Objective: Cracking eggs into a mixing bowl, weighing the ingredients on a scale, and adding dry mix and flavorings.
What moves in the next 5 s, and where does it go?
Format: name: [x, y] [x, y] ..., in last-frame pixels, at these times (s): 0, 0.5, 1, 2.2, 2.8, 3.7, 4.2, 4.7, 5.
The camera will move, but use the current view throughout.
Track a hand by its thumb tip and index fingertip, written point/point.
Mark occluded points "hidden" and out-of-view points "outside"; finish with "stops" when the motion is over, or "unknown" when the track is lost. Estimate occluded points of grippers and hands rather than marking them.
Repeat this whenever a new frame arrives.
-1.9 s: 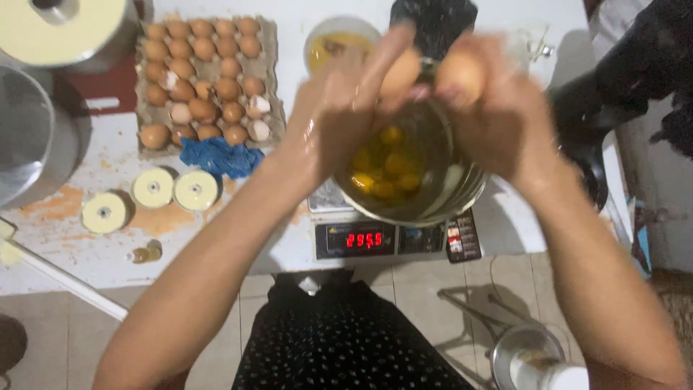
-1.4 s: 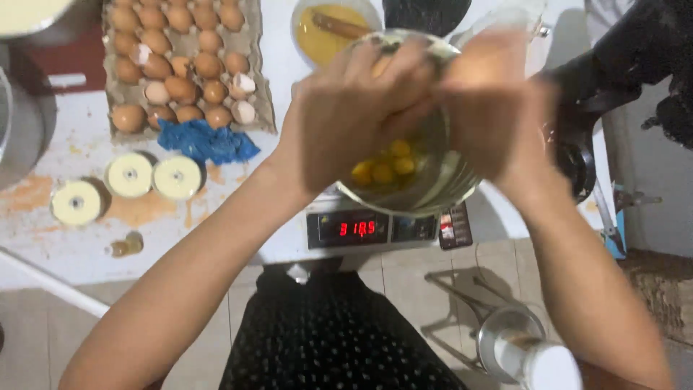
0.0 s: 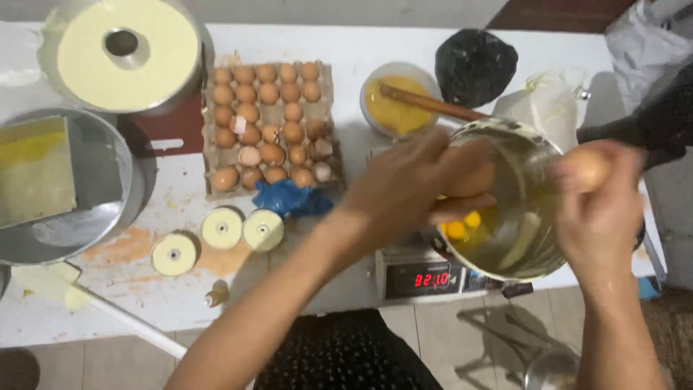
brown egg: [470, 177] [233, 152] hidden hidden hidden hidden hidden hidden hidden
brown egg: [584, 169] [295, 143] hidden hidden hidden hidden hidden hidden hidden
brown egg: hidden hidden hidden [393, 174] [465, 185] [505, 181] [532, 167] [501, 165] [524, 167]
brown egg: hidden hidden hidden [572, 251] [648, 220] [557, 198] [560, 179] [546, 173] [566, 159]
left hand: [481, 193]/[489, 158] [235, 158]/[224, 143] [253, 112]/[242, 104] [411, 188]/[411, 157] [472, 199]/[478, 167] [511, 202]/[516, 164] [545, 189]/[532, 162] [510, 185]/[497, 156] [535, 185]/[523, 150]
right hand: [565, 165]/[592, 150] [284, 154]/[292, 128] [266, 102]/[268, 88] [554, 257]/[556, 228] [632, 223]/[656, 189] [538, 210]/[550, 175] [546, 185]/[555, 166] [538, 176]/[544, 169] [562, 197]/[543, 179]

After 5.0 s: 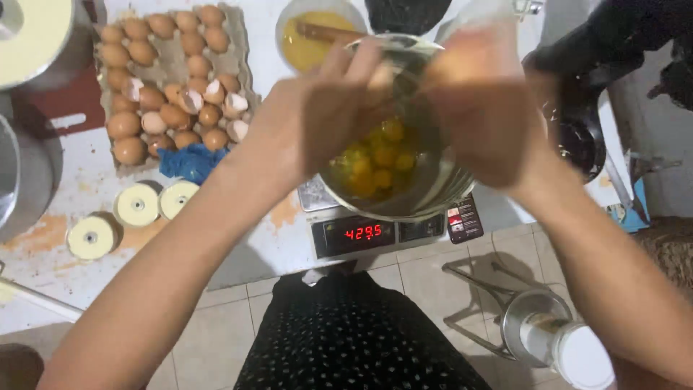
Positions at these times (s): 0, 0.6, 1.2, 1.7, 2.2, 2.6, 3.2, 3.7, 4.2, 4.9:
brown egg: [378, 78] [411, 77] [396, 73] [461, 81] [429, 67] [462, 59] [369, 75] [104, 104] hidden hidden
brown egg: [455, 68] [536, 54] [481, 77] [574, 50] [476, 103] [579, 72] [421, 112] [204, 159] hidden hidden
left hand: [395, 99]/[373, 56] [417, 99]/[395, 61] [423, 89]/[374, 65] [477, 125]/[452, 39] [449, 107]/[429, 4] [437, 123]/[450, 27] [381, 108]/[381, 42] [113, 113]/[101, 72] [162, 135]/[140, 82] [189, 228]/[172, 210]
right hand: [456, 116]/[435, 98] [503, 83]/[504, 118] [470, 105]/[482, 55] [548, 103]/[533, 81] [441, 100]/[473, 88] [539, 83]/[554, 65] [414, 106]/[426, 107] [193, 166]/[200, 145] [150, 195]/[161, 153] [551, 81]/[537, 106]

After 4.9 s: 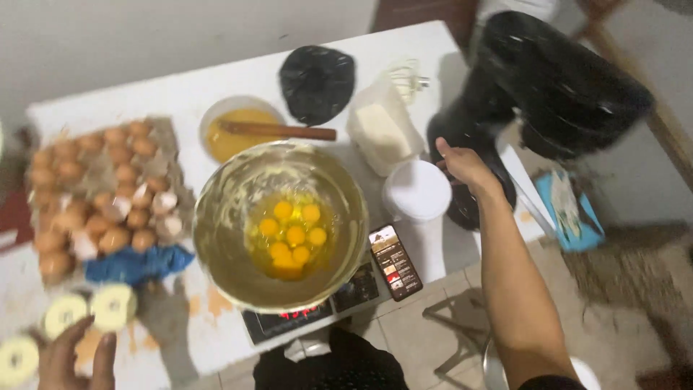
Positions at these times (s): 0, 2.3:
translucent plastic sugar container: [384, 128] [394, 146]
left hand: [106, 338]/[87, 322] outside/[250, 373]
right hand: [438, 141]/[438, 160] [472, 107]/[460, 69]

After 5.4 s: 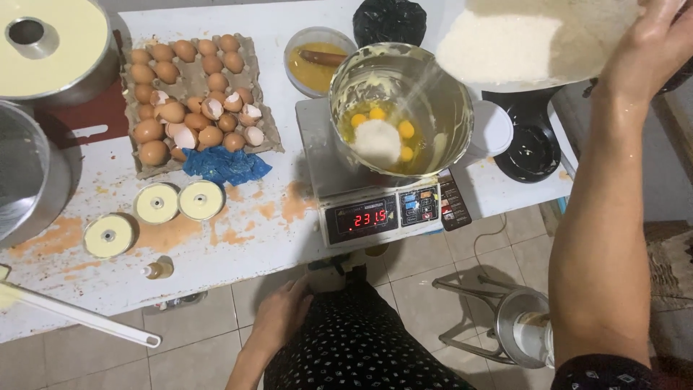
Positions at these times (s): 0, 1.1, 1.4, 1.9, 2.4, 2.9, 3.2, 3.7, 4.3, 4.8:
translucent plastic sugar container: [536, 38] [543, 35] [530, 39] [522, 10] [507, 15] [462, 62] stops
round white lid: [487, 129] [487, 129] [487, 129] [487, 129] [487, 129] [487, 129] [487, 129] [487, 129] [487, 129] [468, 127]
small white tub of orange paste: [483, 135] [483, 135] [483, 135] [483, 135] [483, 135] [483, 135] [483, 135] [476, 135] [492, 132] [468, 134]
left hand: [308, 300]/[312, 279] [324, 292]/[315, 271] [312, 299]/[298, 286] [321, 307]/[306, 299] [324, 333]/[312, 331] [325, 329]/[313, 328] [321, 325]/[307, 320] [388, 314]/[379, 297] [523, 157]/[520, 134] [517, 134]/[513, 125]
right hand: outside/[654, 1] outside [623, 10]/outside outside [546, 6]/outside [508, 37]/[503, 54] [503, 103]/[498, 92] [498, 115]/[498, 100] [522, 127]/[511, 123] [494, 135]/[486, 133]

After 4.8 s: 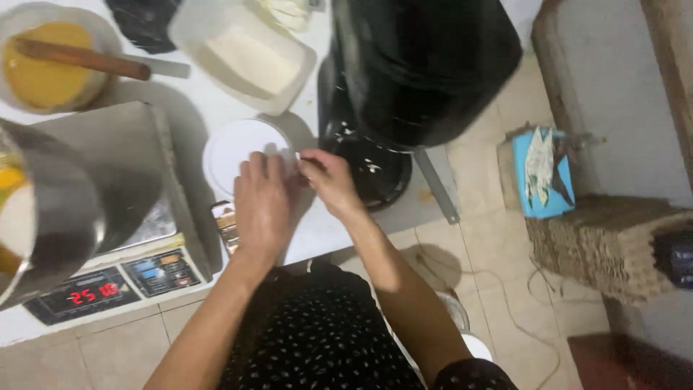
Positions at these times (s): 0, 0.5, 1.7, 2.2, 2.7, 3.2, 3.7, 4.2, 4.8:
round white lid: [247, 158] [238, 160] [171, 125] [205, 112] [190, 141] stops
long metal spatula: [434, 184] [434, 184] [426, 167] [480, 163] [461, 233] [373, 199] [314, 184] [310, 189] [302, 187]
left hand: [287, 181]/[279, 168] [296, 177]/[288, 141] [187, 149]/[165, 108] [190, 116]/[191, 88] [189, 272]/[178, 241] [207, 317]/[182, 293] [205, 302]/[202, 302] [239, 236]/[200, 197] [238, 239]/[201, 193]
right hand: [300, 162]/[299, 154] [296, 156]/[292, 154] [422, 175]/[444, 164] [486, 184]/[491, 192] [447, 272]/[458, 284] [377, 225]/[379, 228] [344, 203]/[324, 171] [301, 192]/[288, 168] [296, 192]/[284, 173]

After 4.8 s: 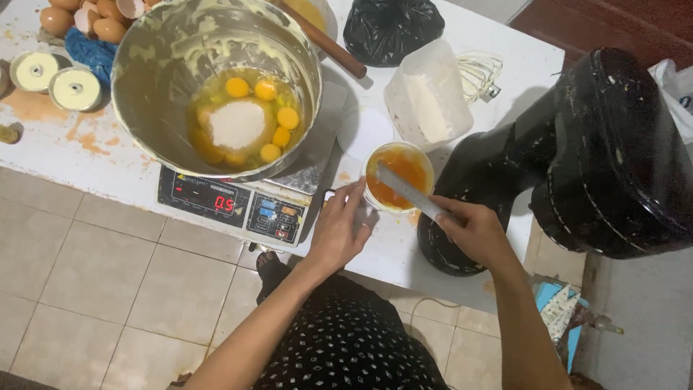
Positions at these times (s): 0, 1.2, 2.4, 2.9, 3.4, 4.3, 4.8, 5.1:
long metal spatula: [449, 219] [488, 253] [467, 261] [498, 255] [533, 194] [454, 250] [412, 215] [375, 184]
left hand: [365, 225]/[365, 177] [396, 183]/[398, 182] [365, 182]/[360, 174] [369, 180]/[362, 170] [364, 184]/[360, 175] [353, 176]/[364, 174] [339, 247]/[352, 224] [185, 203]/[224, 161]
right hand: [439, 219]/[433, 200] [486, 262]/[474, 232] [468, 277]/[454, 249] [532, 290]/[492, 231] [469, 207]/[486, 209] [448, 250]/[434, 236] [422, 247]/[421, 223] [389, 220]/[385, 198]

